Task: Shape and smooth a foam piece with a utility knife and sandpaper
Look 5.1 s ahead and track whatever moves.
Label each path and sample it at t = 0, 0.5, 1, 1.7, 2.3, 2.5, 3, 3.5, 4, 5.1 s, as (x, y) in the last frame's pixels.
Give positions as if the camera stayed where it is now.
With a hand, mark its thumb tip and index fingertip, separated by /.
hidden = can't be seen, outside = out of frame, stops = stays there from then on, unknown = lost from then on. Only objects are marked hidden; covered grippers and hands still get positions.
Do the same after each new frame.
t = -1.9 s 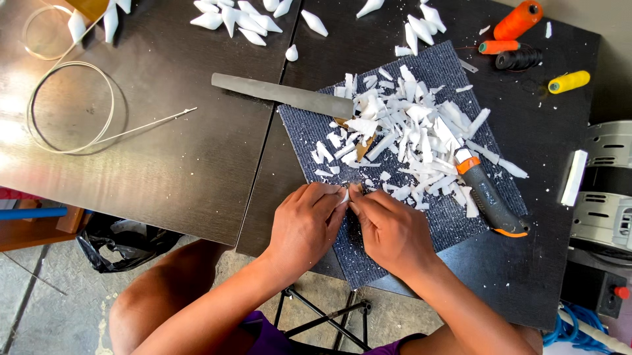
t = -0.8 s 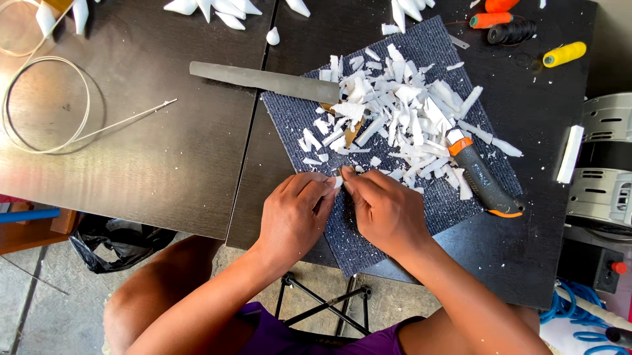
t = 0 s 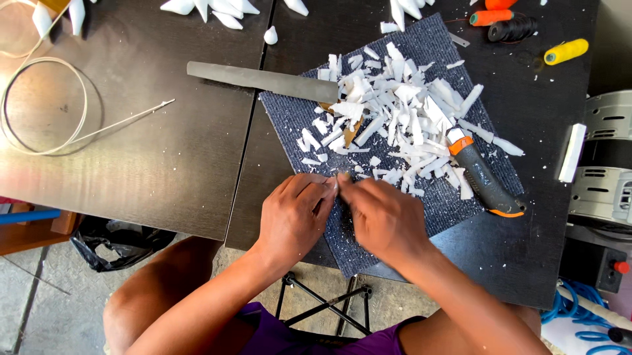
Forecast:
small tapered white foam piece: (333, 184) (336, 185) (343, 183) (354, 185) (365, 187) stops
small folded sandpaper piece: (343, 177) (346, 174) (353, 169) (371, 170) (385, 176) (385, 178) (371, 181) (377, 178) stops
left hand: (330, 188)/(328, 191) (332, 190)/(328, 196) (336, 191)/(334, 189) (353, 192)/(349, 185) (365, 193)/(360, 188) (363, 194)/(357, 188) (362, 192)/(352, 198) (362, 198)/(350, 206) (360, 195)/(351, 203) (364, 194)/(359, 194)
right hand: (353, 198)/(340, 194) (358, 193)/(346, 188) (365, 177)/(352, 170) (379, 180)/(364, 173) (389, 190)/(381, 182) (390, 189)/(383, 182) (383, 200)/(370, 199) (388, 196)/(375, 189) (380, 203)/(368, 201) (379, 197)/(368, 194)

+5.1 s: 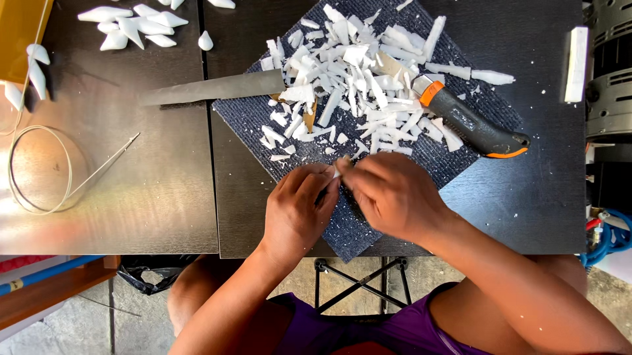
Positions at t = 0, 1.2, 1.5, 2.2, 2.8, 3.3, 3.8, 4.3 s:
right hand: (350, 178)/(340, 177) (360, 174)/(342, 175) (363, 171)/(342, 172) (359, 178)/(338, 178) (355, 169)/(341, 166) (360, 172)/(347, 175) (359, 176)/(337, 176) (358, 181)/(339, 181)

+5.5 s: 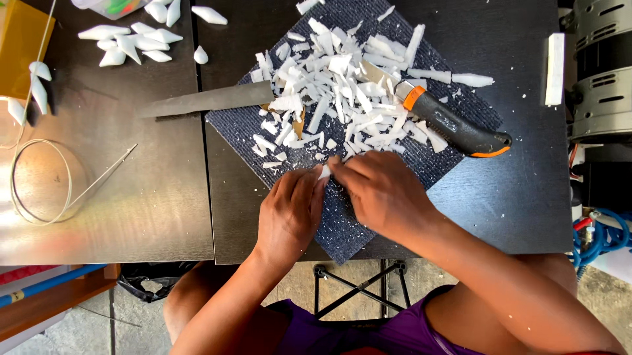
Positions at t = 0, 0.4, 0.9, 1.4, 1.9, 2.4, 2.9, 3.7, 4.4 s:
right hand: (350, 179)/(334, 176) (343, 183)/(326, 179) (351, 167)/(337, 162) (345, 179)/(332, 179) (355, 171)/(338, 169) (357, 172)/(338, 166) (352, 171)/(338, 167) (346, 183)/(331, 182) (351, 176)/(329, 173)

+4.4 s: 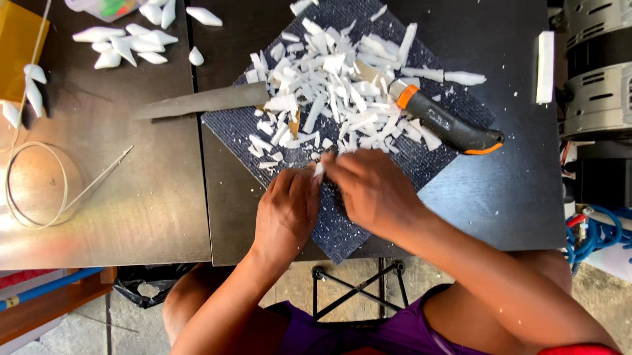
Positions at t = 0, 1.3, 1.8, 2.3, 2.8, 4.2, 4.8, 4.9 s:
right hand: (346, 174)/(324, 172) (347, 170)/(332, 167) (340, 180)/(329, 181) (338, 180)/(324, 180) (345, 167)/(332, 164) (334, 166)/(325, 162) stops

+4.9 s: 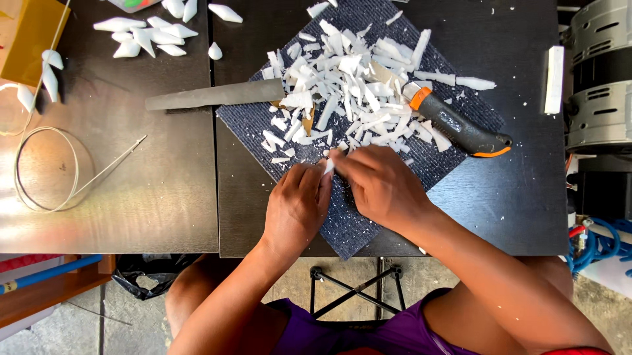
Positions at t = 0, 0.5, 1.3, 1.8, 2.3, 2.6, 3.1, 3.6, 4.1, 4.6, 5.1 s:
small folded sandpaper piece: (336, 154) (340, 150) (340, 151) (341, 151) (342, 155) (339, 158) (342, 152) (342, 151) (342, 154) (352, 147) (359, 155)
right hand: (348, 167)/(333, 165) (349, 166)/(335, 161) (348, 164)/(337, 162) (353, 167)/(337, 162) (350, 164)/(337, 158) (344, 170)/(336, 167) (354, 163)/(344, 160) (355, 165)/(342, 160) (358, 169)/(343, 167) (366, 155)/(348, 143) (362, 163)/(355, 142)

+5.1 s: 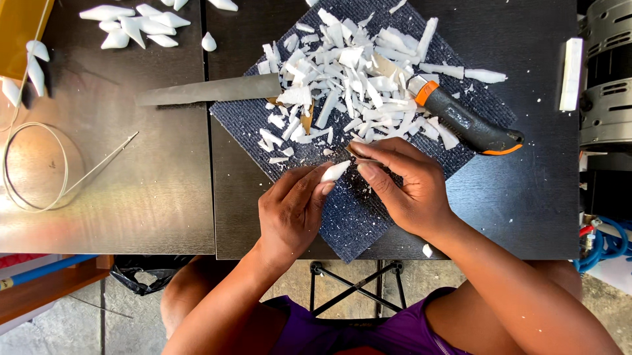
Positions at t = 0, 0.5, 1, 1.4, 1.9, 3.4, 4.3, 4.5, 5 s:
small tapered white foam piece: (336, 172) (340, 177) (334, 176) (319, 167) (320, 164) (329, 174) (327, 174) (325, 177) (324, 178)
small folded sandpaper piece: (361, 157) (361, 162) (361, 170) (367, 161) (374, 165) (336, 162) (338, 161) (335, 163) (333, 164)
left hand: (329, 181)/(329, 167) (344, 192)/(335, 170) (337, 186)/(330, 167) (324, 178)/(318, 169) (321, 171)/(314, 156) (330, 177)/(324, 174) (327, 178)/(321, 176) stops
right hand: (364, 165)/(357, 143) (355, 173)/(352, 151) (351, 178)/(347, 163) (371, 158)/(353, 162) (361, 177)/(367, 173) (347, 175)/(335, 167) (352, 175)/(340, 171) (346, 180)/(339, 178) (344, 178)/(334, 178)

